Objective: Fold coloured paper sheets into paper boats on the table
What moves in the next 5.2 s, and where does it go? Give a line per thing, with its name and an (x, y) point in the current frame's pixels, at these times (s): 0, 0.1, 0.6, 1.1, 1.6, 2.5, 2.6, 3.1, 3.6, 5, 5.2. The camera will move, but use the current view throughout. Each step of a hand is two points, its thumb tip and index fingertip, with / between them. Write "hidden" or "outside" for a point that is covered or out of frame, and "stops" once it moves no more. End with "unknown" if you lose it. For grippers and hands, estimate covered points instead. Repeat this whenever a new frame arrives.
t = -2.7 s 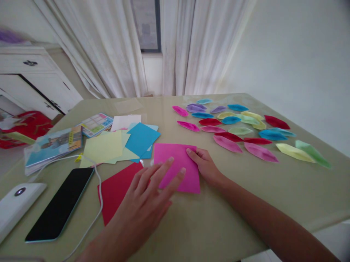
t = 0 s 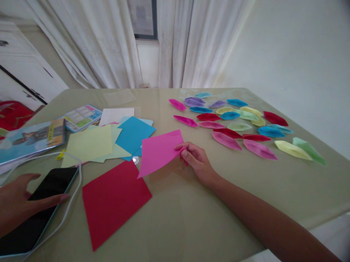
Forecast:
bright pink paper sheet: (161, 151) (161, 151) (161, 152) (160, 158) (158, 156) (162, 213) (161, 217) (161, 217) (161, 215) (162, 215) (166, 217)
right hand: (181, 150)/(176, 152) (181, 150)/(176, 152) (179, 151)/(176, 153) (183, 152)/(178, 151) (181, 155)/(181, 161) (163, 186)/(167, 186) (162, 189)/(165, 189) (162, 190)/(166, 190) (162, 189)/(166, 189) (171, 170)/(181, 189) (174, 167)/(182, 186)

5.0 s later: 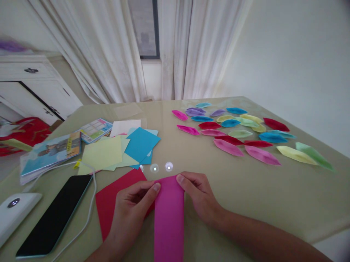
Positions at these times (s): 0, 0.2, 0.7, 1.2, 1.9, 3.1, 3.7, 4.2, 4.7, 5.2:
bright pink paper sheet: (169, 218) (173, 220) (170, 211) (135, 176) (157, 186) (168, 179) (170, 169) (156, 181) (184, 144) (180, 174)
left hand: (160, 186)/(160, 185) (164, 186)/(163, 186) (154, 179)/(159, 175) (115, 158)/(115, 159) (139, 176)/(142, 167) (166, 192)/(165, 186) (148, 182)/(149, 176) (159, 191)/(156, 195) (138, 162)/(138, 160) (163, 174)/(155, 158)
right hand: (176, 175)/(186, 194) (179, 172)/(187, 191) (169, 187)/(180, 205) (176, 177)/(175, 193) (171, 190)/(177, 195) (176, 180)/(187, 193) (183, 169)/(179, 168) (175, 182)/(168, 190) (194, 147)/(195, 164) (195, 171)/(195, 168)

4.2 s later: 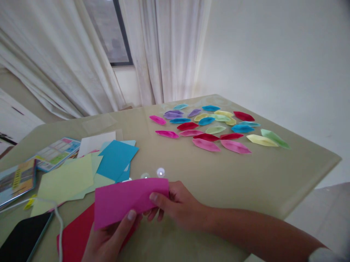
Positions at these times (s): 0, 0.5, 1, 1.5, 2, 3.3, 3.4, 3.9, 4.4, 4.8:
bright pink paper sheet: (131, 200) (161, 150) (158, 185) (165, 184) (166, 193) (165, 189) stops
left hand: (135, 211)/(136, 214) (106, 184)/(109, 180) (136, 191)/(129, 174) (145, 199)/(149, 197) (156, 221)/(164, 217) (146, 221)/(162, 212) (146, 221)/(162, 213) (144, 224)/(162, 215) (142, 238)/(161, 218) (141, 237)/(160, 217)
right hand: (149, 197)/(145, 207) (170, 153)/(175, 169) (171, 179)/(175, 174) (181, 190)/(173, 186) (185, 203)/(179, 200) (182, 191)/(184, 190) (182, 191)/(184, 190) (183, 187)/(185, 189) stops

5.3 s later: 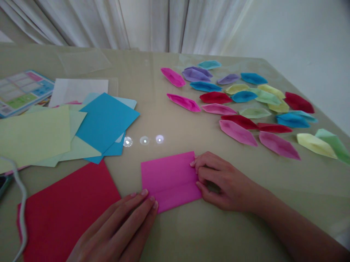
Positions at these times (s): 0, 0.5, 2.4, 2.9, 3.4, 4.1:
bright pink paper sheet: (171, 181) (172, 181) (171, 183) (169, 185) (169, 198) (164, 182)
right hand: (199, 183)/(201, 188) (199, 181)/(197, 179) (195, 239)/(198, 200) (195, 238)/(198, 201) (189, 238)/(189, 195) (179, 212)/(171, 184)

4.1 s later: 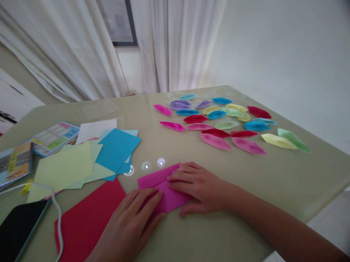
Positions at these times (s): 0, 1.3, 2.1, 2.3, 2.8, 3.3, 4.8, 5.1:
left hand: (158, 212)/(163, 194) (151, 197)/(157, 189) (142, 208)/(159, 193) (139, 209)/(159, 193) (160, 226)/(161, 201) (159, 225)/(160, 204) (164, 221)/(162, 197) (163, 219)/(162, 196)
right hand: (178, 210)/(170, 189) (175, 191)/(176, 191) (174, 180)/(176, 179) stops

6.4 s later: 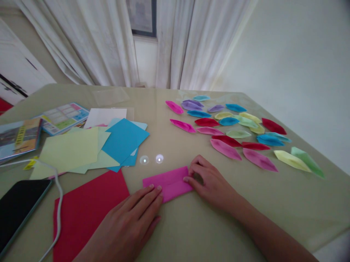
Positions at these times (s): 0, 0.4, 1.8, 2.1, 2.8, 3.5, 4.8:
bright pink paper sheet: (167, 185) (169, 184) (171, 183) (163, 186) (170, 193) (172, 196) (175, 212)
left hand: (155, 215)/(165, 197) (161, 214)/(166, 196) (170, 196)/(178, 189) (152, 195)/(157, 180) (164, 221)/(168, 198) (168, 226)/(170, 214) (138, 201)/(156, 192)
right hand: (185, 179)/(190, 181) (199, 162)/(200, 167) (183, 244)/(185, 189) (185, 219)/(181, 185) (176, 186)/(174, 172) (172, 204)/(166, 175) (192, 241)/(164, 194)

